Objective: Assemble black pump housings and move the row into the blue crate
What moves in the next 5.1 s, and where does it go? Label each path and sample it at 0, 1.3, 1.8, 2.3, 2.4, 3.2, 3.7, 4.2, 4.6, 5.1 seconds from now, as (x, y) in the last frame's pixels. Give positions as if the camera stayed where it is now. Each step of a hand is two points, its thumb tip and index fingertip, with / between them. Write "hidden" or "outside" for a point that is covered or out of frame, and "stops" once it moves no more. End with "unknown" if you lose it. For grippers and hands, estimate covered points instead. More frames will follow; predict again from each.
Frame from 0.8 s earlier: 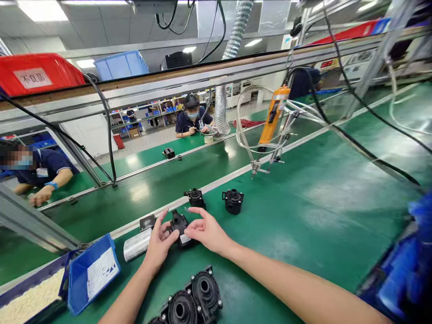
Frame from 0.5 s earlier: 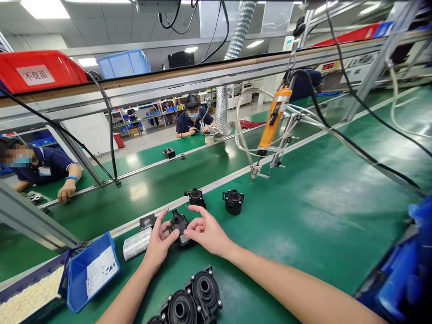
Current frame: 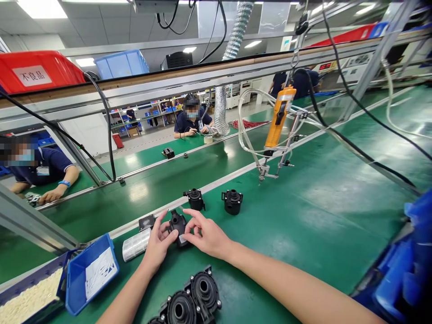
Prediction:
black pump housing: (178, 228) (224, 277) stops
black pump housing: (195, 199) (195, 199) (190, 216) (184, 236) (182, 233) (179, 229) (178, 228) (178, 228) (184, 230) (239, 246)
right hand: (186, 237)/(182, 212) (209, 228)/(203, 193) unknown

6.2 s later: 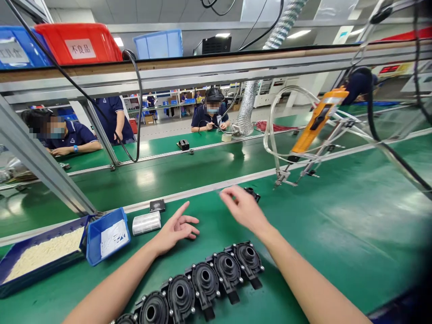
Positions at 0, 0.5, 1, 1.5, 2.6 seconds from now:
black pump housing: (251, 194) (215, 212) (189, 222) stops
small silver label: (210, 198) (217, 181) (201, 191) (200, 195) (194, 234)
right hand: (223, 196)/(224, 196) (219, 197)/(218, 185) (215, 197)/(204, 195) (209, 203)/(202, 200) (194, 229)/(201, 233)

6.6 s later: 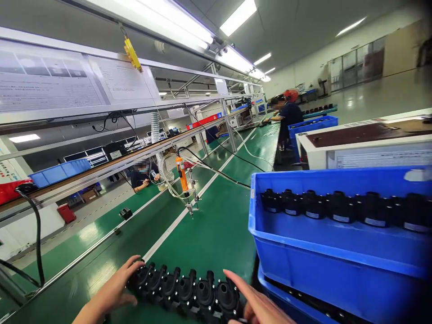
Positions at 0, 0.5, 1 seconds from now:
row of black pump housings: (181, 290) (225, 266) (322, 215)

